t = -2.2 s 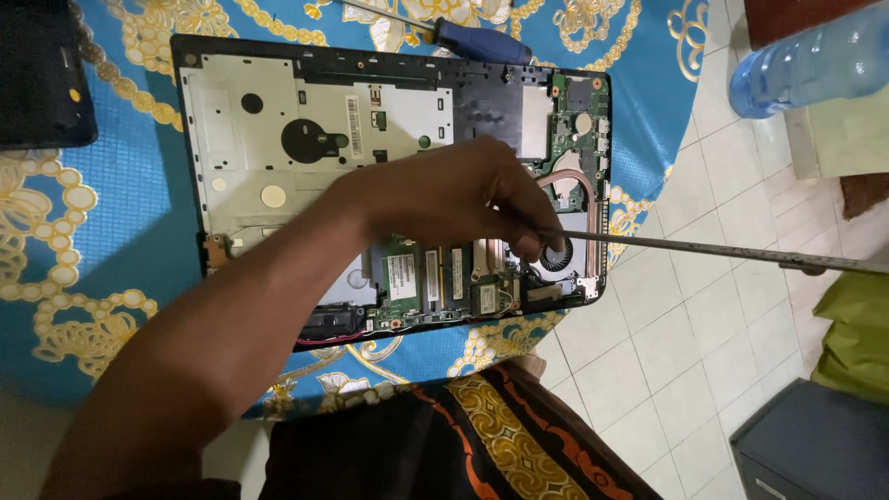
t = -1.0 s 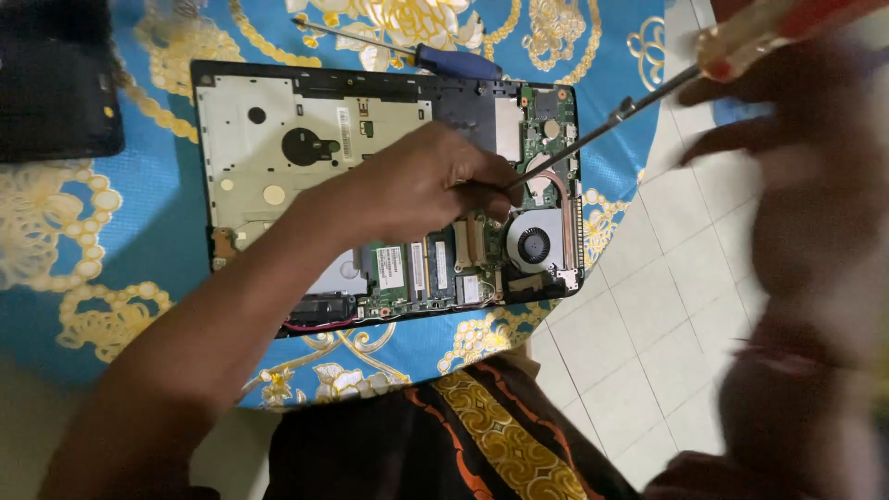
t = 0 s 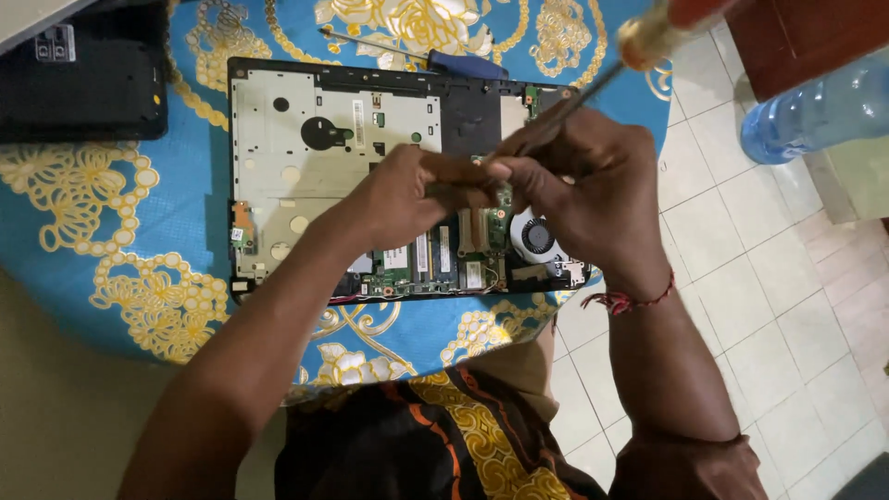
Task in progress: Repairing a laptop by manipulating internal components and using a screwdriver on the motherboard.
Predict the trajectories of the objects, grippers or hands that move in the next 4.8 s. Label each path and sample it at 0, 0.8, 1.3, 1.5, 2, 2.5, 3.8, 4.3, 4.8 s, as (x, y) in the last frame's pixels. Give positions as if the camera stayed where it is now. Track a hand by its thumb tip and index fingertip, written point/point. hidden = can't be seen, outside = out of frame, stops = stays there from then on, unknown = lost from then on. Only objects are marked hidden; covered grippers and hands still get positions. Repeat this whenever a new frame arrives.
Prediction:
long screwdriver with red and clear handle: (600, 83) (615, 81) (624, 84) (602, 65) (675, 80) (677, 120) (667, 142) (682, 140) (695, 215)
left hand: (481, 205)/(502, 177) (464, 214)/(470, 144) (460, 219)/(469, 148) (464, 217)/(469, 148) (453, 223)/(473, 150) (468, 230)/(474, 154) (466, 231)/(473, 154) (459, 228)/(472, 154) (443, 225)/(474, 152)
right hand: (491, 172)/(507, 159) (471, 162)/(502, 156) (485, 164)/(490, 172) (471, 164)/(488, 136) (563, 132)/(561, 118) (558, 160)/(560, 149) (537, 170)/(543, 167) (563, 175)/(570, 165) (570, 227)/(574, 228)

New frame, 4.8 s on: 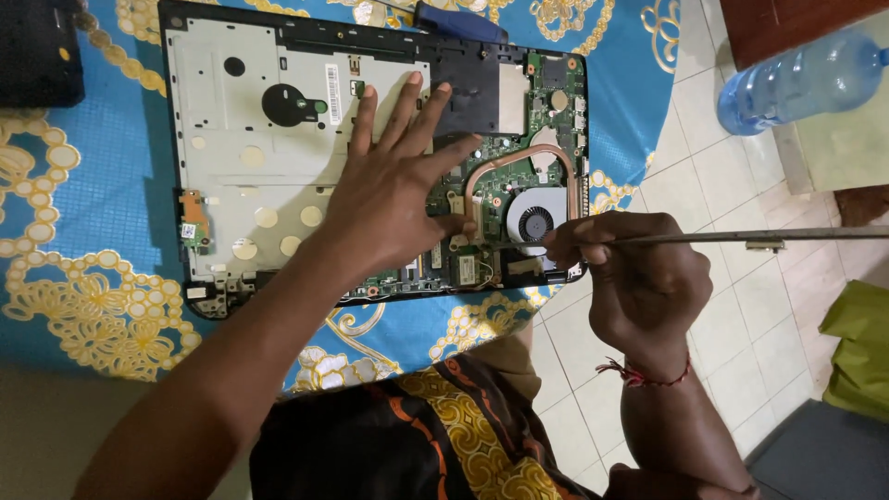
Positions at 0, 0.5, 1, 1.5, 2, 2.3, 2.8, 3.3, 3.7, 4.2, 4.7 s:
long screwdriver with red and clear handle: (736, 236) (725, 254) (715, 261) (705, 259) (721, 244) (709, 259) (732, 259) (707, 256) (708, 263) (694, 266) (690, 275)
left hand: (437, 223)/(473, 142) (457, 226)/(473, 145) (471, 227)/(474, 142) (421, 218)/(470, 139) (443, 226)/(470, 142) (446, 227)/(471, 144) (459, 226)/(474, 143) (467, 230)/(473, 142) (464, 229)/(473, 141) (463, 226)/(472, 140) (479, 226)/(469, 136)
right hand: (590, 240)/(594, 242) (546, 244)/(586, 243) (534, 262)/(565, 229) (539, 259)/(559, 267) (532, 256)/(550, 233) (535, 262)/(559, 258) (566, 265)/(582, 249) (541, 252)/(548, 251) (538, 261)/(562, 272) (510, 262)/(536, 255) (502, 272)/(546, 266)

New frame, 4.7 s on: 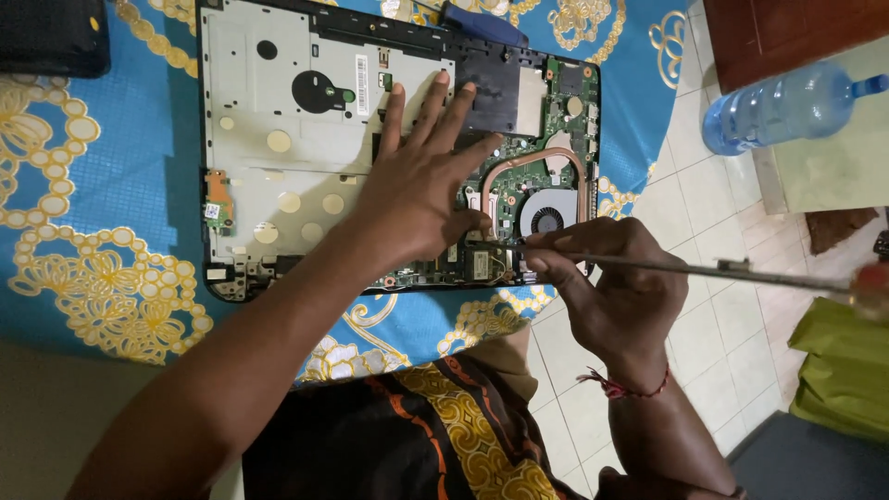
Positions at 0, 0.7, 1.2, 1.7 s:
long screwdriver with red and clear handle: (715, 272) (801, 215) (852, 100) (849, 93)
left hand: (499, 222)/(495, 135) (485, 221)/(505, 137) (555, 119)/(596, 124) (567, 145)/(600, 129)
right hand: (531, 263)/(575, 259) (657, 204)/(688, 198) (724, 114)/(732, 112) (725, 103)/(733, 104)

